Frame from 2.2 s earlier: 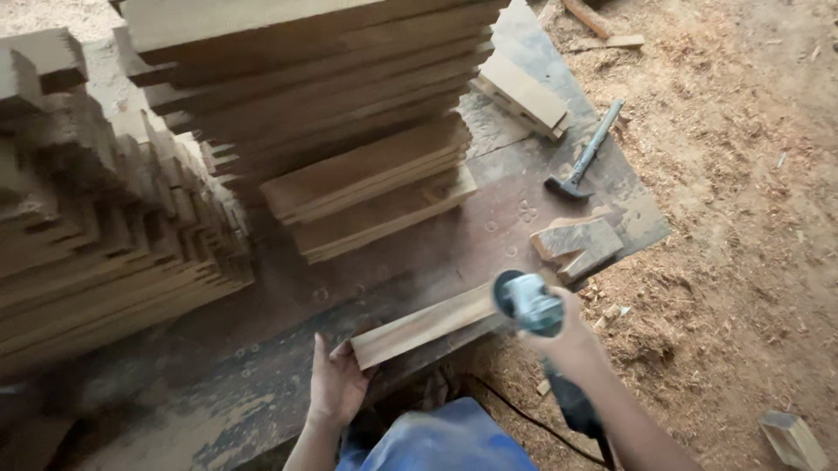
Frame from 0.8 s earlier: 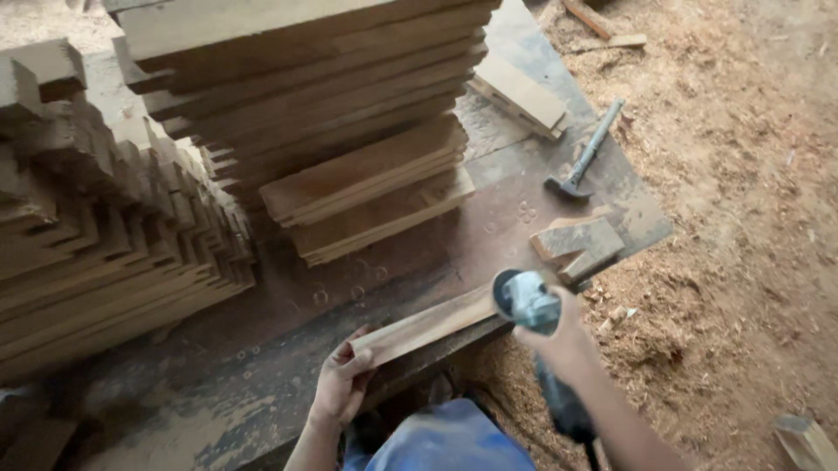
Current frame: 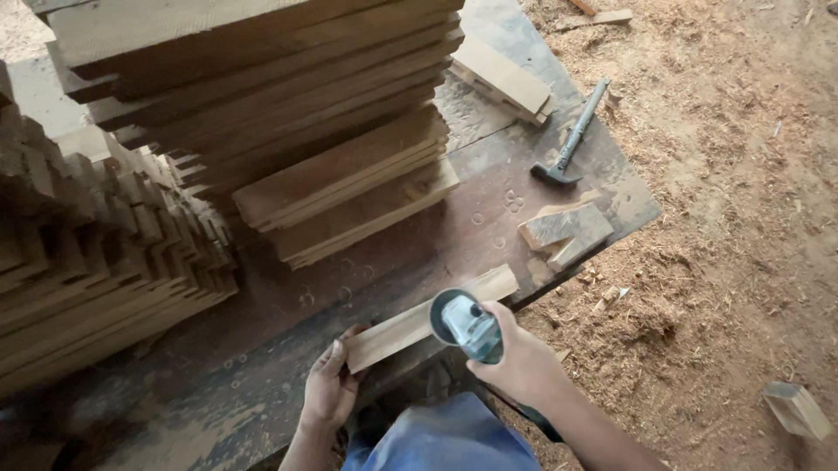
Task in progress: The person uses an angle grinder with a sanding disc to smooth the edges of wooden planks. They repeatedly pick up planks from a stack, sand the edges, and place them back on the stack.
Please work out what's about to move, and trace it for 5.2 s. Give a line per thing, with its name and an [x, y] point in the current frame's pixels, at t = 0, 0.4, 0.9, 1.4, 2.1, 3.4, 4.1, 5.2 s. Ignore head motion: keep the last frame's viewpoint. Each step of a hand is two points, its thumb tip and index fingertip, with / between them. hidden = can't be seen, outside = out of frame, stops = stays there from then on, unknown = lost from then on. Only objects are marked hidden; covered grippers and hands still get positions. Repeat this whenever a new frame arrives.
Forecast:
teal angle grinder: [487, 348] [551, 321] [396, 370] [506, 322] [528, 327] [488, 334] [598, 361] [608, 358]
short wooden plank with notched ends: [429, 319] [435, 316] [437, 317] [416, 319] [410, 321] [403, 322] [423, 320] [504, 285]
left hand: [336, 338]/[360, 328] [338, 339]/[361, 328] [292, 343]/[360, 334] [352, 342]/[353, 328] [341, 339]/[335, 339] [345, 344]/[332, 343] [358, 363]/[365, 363] [505, 315]/[479, 297]
right hand: [471, 365]/[487, 302] [519, 331]/[553, 280] [383, 393]/[394, 322] [484, 334]/[512, 281] [499, 332]/[533, 281] [475, 352]/[493, 295] [575, 356]/[619, 324] [589, 353]/[631, 326]

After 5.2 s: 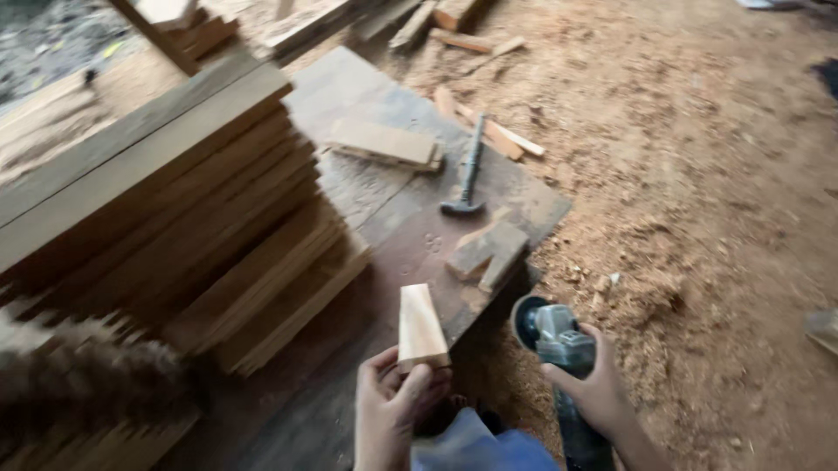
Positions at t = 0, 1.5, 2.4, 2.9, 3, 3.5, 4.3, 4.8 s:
teal angle grinder: [570, 366] [490, 370] [471, 351] [415, 387] [395, 412] [374, 436] [466, 343] [456, 355]
short wooden plank with notched ends: [422, 332] [391, 365] [394, 364] [404, 362] stops
left hand: [424, 365]/[405, 350] [352, 440]/[333, 420] [353, 433]/[334, 406] [352, 435]/[341, 409] [353, 436]/[340, 406] [352, 434]/[336, 398] stops
right hand: [547, 368]/[586, 326] [474, 390]/[495, 324] [453, 372]/[464, 303] [404, 417]/[406, 344] [387, 438]/[385, 360] [368, 465]/[361, 382] [450, 360]/[465, 298] [443, 372]/[455, 308]

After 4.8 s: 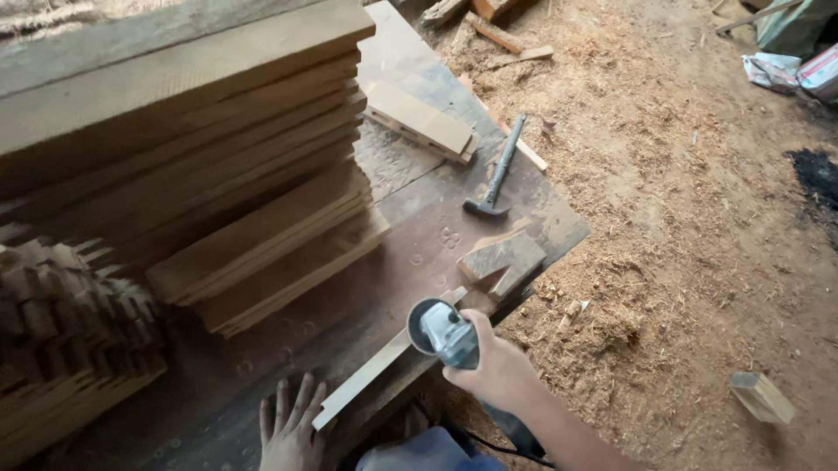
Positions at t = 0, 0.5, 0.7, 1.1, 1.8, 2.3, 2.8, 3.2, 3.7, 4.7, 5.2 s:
teal angle grinder: [463, 356] [405, 385] [373, 423] [451, 354] [395, 405] [512, 314] [423, 405] [398, 414] [554, 325] [478, 315] [511, 322]
short wooden plank with notched ends: [390, 355] [398, 347] [397, 347] [392, 348] [393, 345] [388, 348] [403, 351] [405, 347] [410, 359] [371, 369] [329, 392]
left hand: [324, 422]/[321, 379] [326, 421]/[323, 376] [328, 419]/[324, 383] [330, 415]/[322, 378] [322, 422]/[320, 379] [324, 420]/[318, 378] [318, 424]/[320, 382] [325, 420]/[325, 379] [330, 421]/[335, 383] [320, 427]/[309, 414] [237, 440]/[211, 432]
right hand: [450, 371]/[468, 309] [395, 408]/[410, 337] [369, 447]/[372, 370] [437, 372]/[452, 311] [390, 427]/[395, 352] [490, 326]/[512, 275] [414, 434]/[415, 351] [396, 440]/[388, 364] [524, 330]/[549, 276] [456, 336]/[456, 271] [489, 329]/[512, 275]

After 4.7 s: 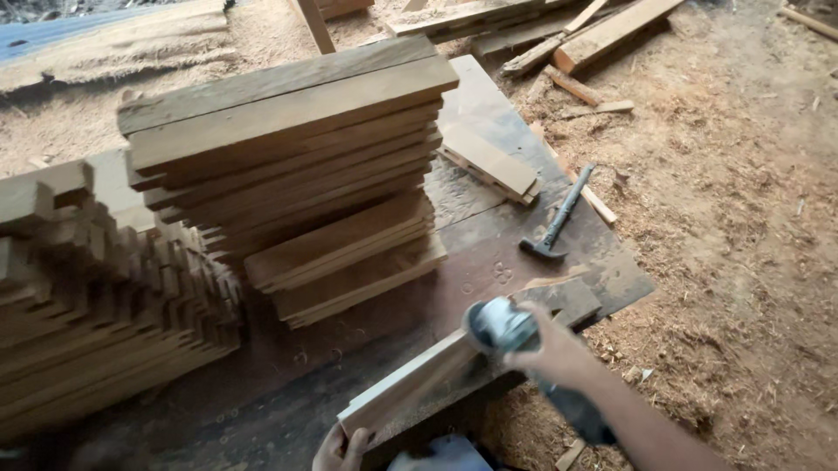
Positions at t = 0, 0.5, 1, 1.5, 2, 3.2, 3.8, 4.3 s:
teal angle grinder: [530, 351] [565, 366] [559, 398] [546, 429] [523, 421] [562, 435] [511, 410] [506, 401]
short wooden plank with notched ends: [416, 382] [375, 394] [367, 404] [374, 408] [379, 402] [378, 405] [375, 420] [376, 418]
left hand: [361, 425]/[354, 410] [291, 417]/[271, 404] [387, 409]/[388, 368] [406, 409]/[396, 367] [413, 408]/[402, 368] [413, 398]/[407, 363] [403, 404]/[407, 370] [405, 398]/[409, 364]
right hand: [504, 366]/[514, 303] [540, 368]/[573, 319] [541, 407]/[569, 357] [548, 404]/[520, 403] [517, 383]/[494, 397] [558, 424]/[544, 395] [491, 424]/[517, 355] [487, 418]/[509, 350]

